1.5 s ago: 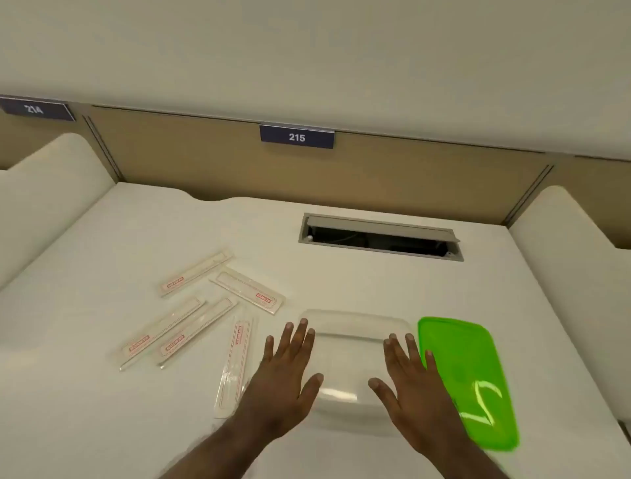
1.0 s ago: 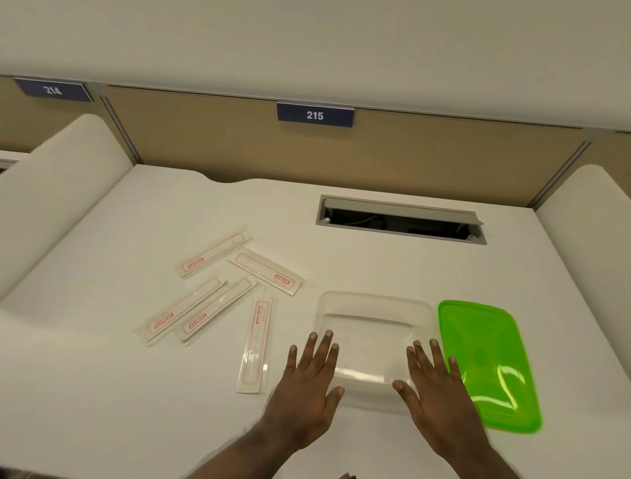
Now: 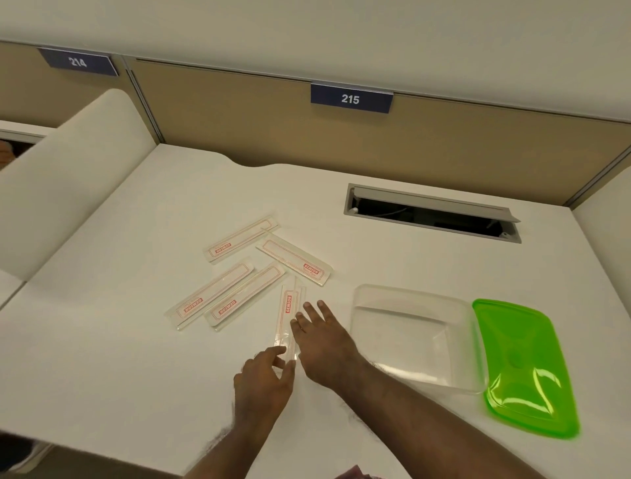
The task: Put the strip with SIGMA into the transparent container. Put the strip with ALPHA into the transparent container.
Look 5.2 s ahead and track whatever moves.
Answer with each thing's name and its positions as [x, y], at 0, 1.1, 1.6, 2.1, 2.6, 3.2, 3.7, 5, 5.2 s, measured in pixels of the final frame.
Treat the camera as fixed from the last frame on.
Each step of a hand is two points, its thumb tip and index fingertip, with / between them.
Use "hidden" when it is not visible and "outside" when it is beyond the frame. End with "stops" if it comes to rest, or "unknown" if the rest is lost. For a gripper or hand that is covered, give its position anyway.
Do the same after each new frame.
clear name strip labelled SIGMA: [289, 326] [318, 296] [401, 274] [415, 336] [403, 370] [396, 375] stops
clear name strip labelled ALPHA: [246, 295] [246, 295] [246, 295] [246, 295] [246, 295] [246, 295] [246, 295] [242, 289] [266, 280]
left hand: [293, 359]/[284, 348] [257, 281]/[276, 279] [337, 263]/[342, 248] [376, 325]/[373, 306] [364, 347]/[363, 343] [395, 337]/[380, 332] [253, 296]/[250, 282] [200, 280]/[215, 283] [218, 265]/[228, 269]
right hand: [299, 349]/[292, 312] [355, 293]/[347, 254] [453, 280]/[444, 255] [456, 343]/[457, 323] [434, 375]/[444, 353] [420, 361]/[430, 340] [363, 286]/[355, 278] [289, 279]/[274, 251] [312, 276]/[307, 251]

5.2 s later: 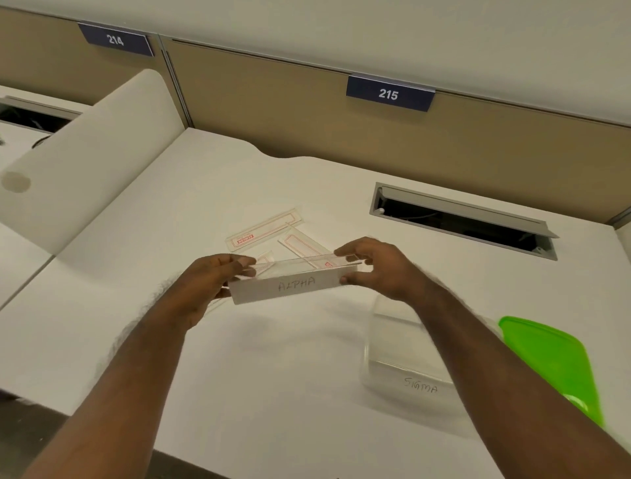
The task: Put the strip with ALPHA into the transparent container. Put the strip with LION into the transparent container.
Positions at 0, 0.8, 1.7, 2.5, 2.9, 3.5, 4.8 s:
clear name strip labelled ALPHA: [294, 281] [437, 311] [419, 353] [410, 353] stops
clear name strip labelled LION: [308, 250] [308, 250] [308, 250] [308, 250] [308, 250] [319, 258] [395, 292]
left hand: [247, 260]/[255, 265] [387, 296]/[393, 282] [384, 332]/[383, 333] [371, 286]/[375, 273] [311, 261]/[313, 244] [332, 264]/[325, 243] [363, 264]/[375, 269]
right hand: [341, 280]/[337, 253] [502, 320]/[496, 305] [474, 383]/[488, 375] [454, 305]/[455, 296] [376, 273]/[380, 262] [359, 270]/[359, 271] [442, 295]/[437, 270]

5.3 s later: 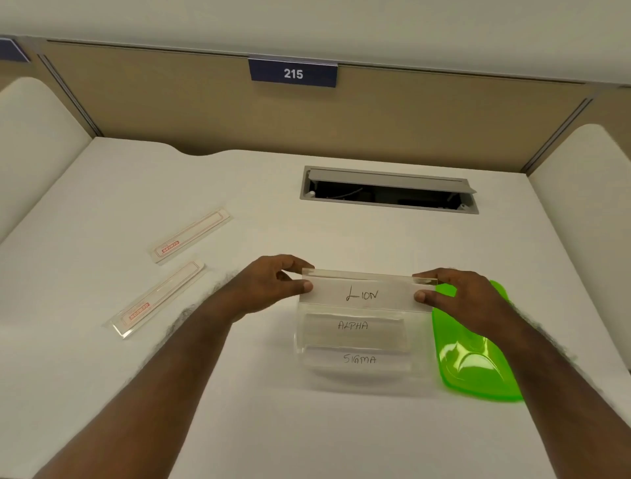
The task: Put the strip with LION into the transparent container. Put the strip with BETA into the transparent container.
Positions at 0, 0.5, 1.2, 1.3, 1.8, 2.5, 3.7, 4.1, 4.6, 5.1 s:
clear name strip labelled LION: [365, 292] [367, 341] [360, 358] stops
clear name strip labelled BETA: [156, 298] [156, 298] [156, 298] [156, 298] [156, 298] [163, 292] [227, 268] [298, 266] [368, 282] [361, 318]
left hand: [311, 282]/[314, 268] [323, 324]/[321, 307] [317, 338]/[318, 329] [323, 334]/[318, 325] [239, 282]/[238, 273] [131, 319]/[119, 302] [153, 260]/[167, 256] [232, 254]/[245, 246] [313, 270]/[318, 264] [324, 302]/[322, 289]
right hand: [415, 296]/[414, 281] [408, 347]/[412, 329] [396, 358]/[405, 331] [386, 357]/[399, 331] [352, 290]/[348, 270] [210, 286]/[203, 254] [272, 257]/[261, 234] [346, 259]/[336, 244] [422, 279]/[412, 268] [409, 330]/[414, 318]

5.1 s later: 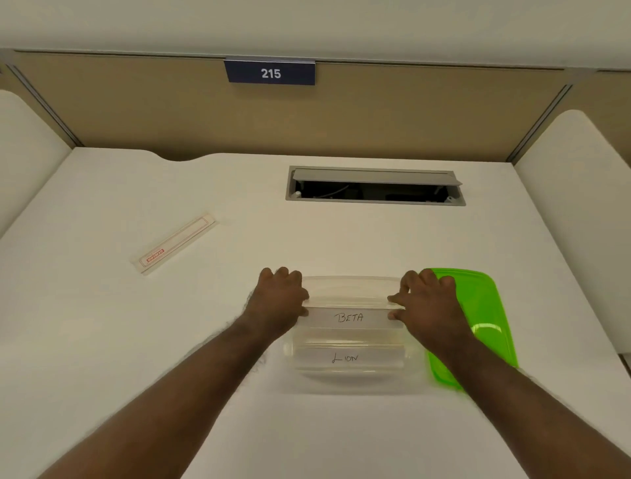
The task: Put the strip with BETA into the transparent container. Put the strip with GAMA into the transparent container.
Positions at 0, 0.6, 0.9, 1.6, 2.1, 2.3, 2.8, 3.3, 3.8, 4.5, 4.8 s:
clear name strip labelled BETA: [350, 317] [347, 325] [340, 325] stops
clear name strip labelled GAMA: [175, 243] [175, 243] [175, 243] [175, 243] [174, 239] [174, 238] [192, 241] [242, 250] [339, 295] [356, 361] [369, 364]
left hand: [309, 304]/[307, 291] [296, 314]/[300, 312] [291, 285]/[297, 277] [140, 275]/[127, 248] [136, 257]/[141, 261] [144, 252]/[153, 259] [140, 251]/[157, 255] [171, 240]/[196, 240] [284, 295]/[286, 279] [304, 348]/[297, 335] [331, 339]/[317, 320]
right hand: [397, 327]/[401, 315] [397, 335]/[402, 323] [376, 288]/[376, 280] [248, 253]/[245, 234] [192, 257]/[188, 235] [203, 254]/[195, 224] [239, 231]/[226, 203] [306, 241]/[299, 226] [394, 288]/[391, 270] [391, 356]/[396, 334] [381, 340]/[390, 322]

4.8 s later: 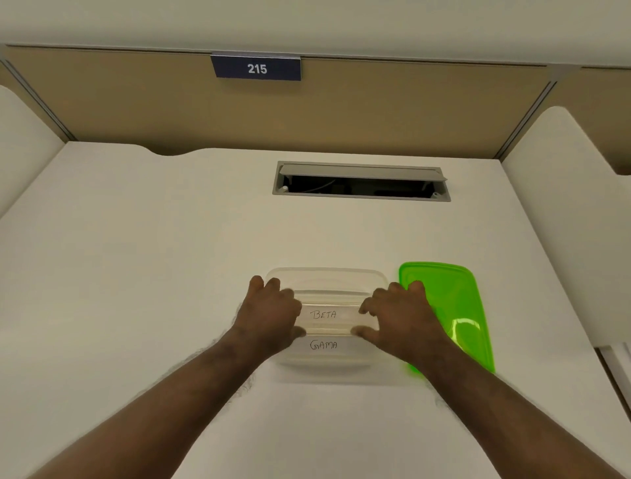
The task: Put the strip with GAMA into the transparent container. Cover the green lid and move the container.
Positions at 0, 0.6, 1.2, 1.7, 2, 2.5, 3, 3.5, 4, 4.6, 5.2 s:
green plastic lid: [447, 317] [447, 317] [440, 324] [465, 304] [439, 276] [339, 307] [326, 314] [326, 311] stops
left hand: [306, 327]/[294, 309] [409, 370]/[415, 365] [413, 391]/[420, 381] [471, 359]/[466, 352] [401, 293]/[397, 287] [269, 303]/[273, 299] [262, 305]/[260, 298] [273, 268]/[269, 275] [274, 273]/[272, 277] [274, 271]/[274, 276] [271, 300]/[267, 298]
right hand: [353, 329]/[365, 313] [470, 356]/[488, 340] [490, 369]/[481, 374] [533, 320]/[506, 326] [479, 302]/[488, 285] [403, 313]/[406, 305] [390, 316]/[394, 309] [389, 311]/[391, 304] [387, 312]/[390, 311] [372, 263]/[375, 277] [370, 261]/[373, 275]

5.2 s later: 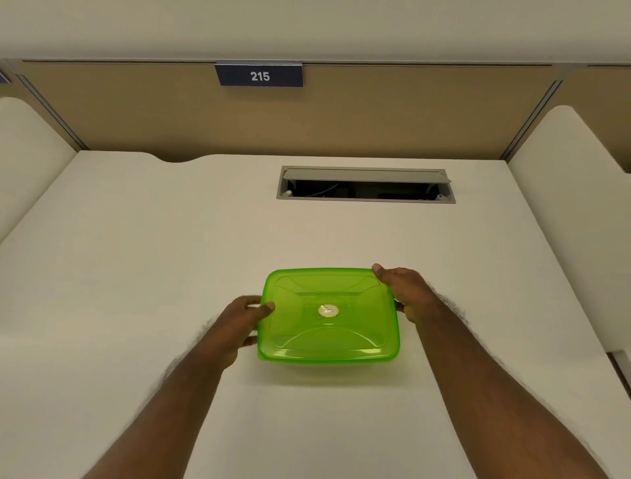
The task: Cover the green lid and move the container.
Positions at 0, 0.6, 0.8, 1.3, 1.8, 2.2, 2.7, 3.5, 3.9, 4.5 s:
transparent plastic container: [328, 324] [328, 324] [328, 324] [328, 324] [328, 324] [328, 324] [328, 324] [336, 320] [398, 276] [452, 239]
green plastic lid: [328, 313] [328, 315] [327, 316] [328, 317] [329, 313] [329, 313] [330, 313] [336, 311] [399, 266] [453, 231]
left hand: [273, 305]/[269, 303] [268, 343]/[268, 349] [267, 342]/[269, 350] [269, 343]/[271, 350] [273, 274]/[272, 287] [278, 269]/[272, 281] [260, 279]/[265, 297] [302, 343]/[301, 345] [366, 276]/[359, 275] [417, 258]/[411, 244]
right hand: [372, 265]/[375, 278] [380, 319]/[384, 320] [387, 354]/[389, 350] [387, 356]/[390, 353] [376, 269]/[377, 284] [372, 269]/[376, 277] [376, 267]/[375, 275] [399, 293]/[396, 298] [456, 297]/[449, 299] [494, 267]/[490, 268]

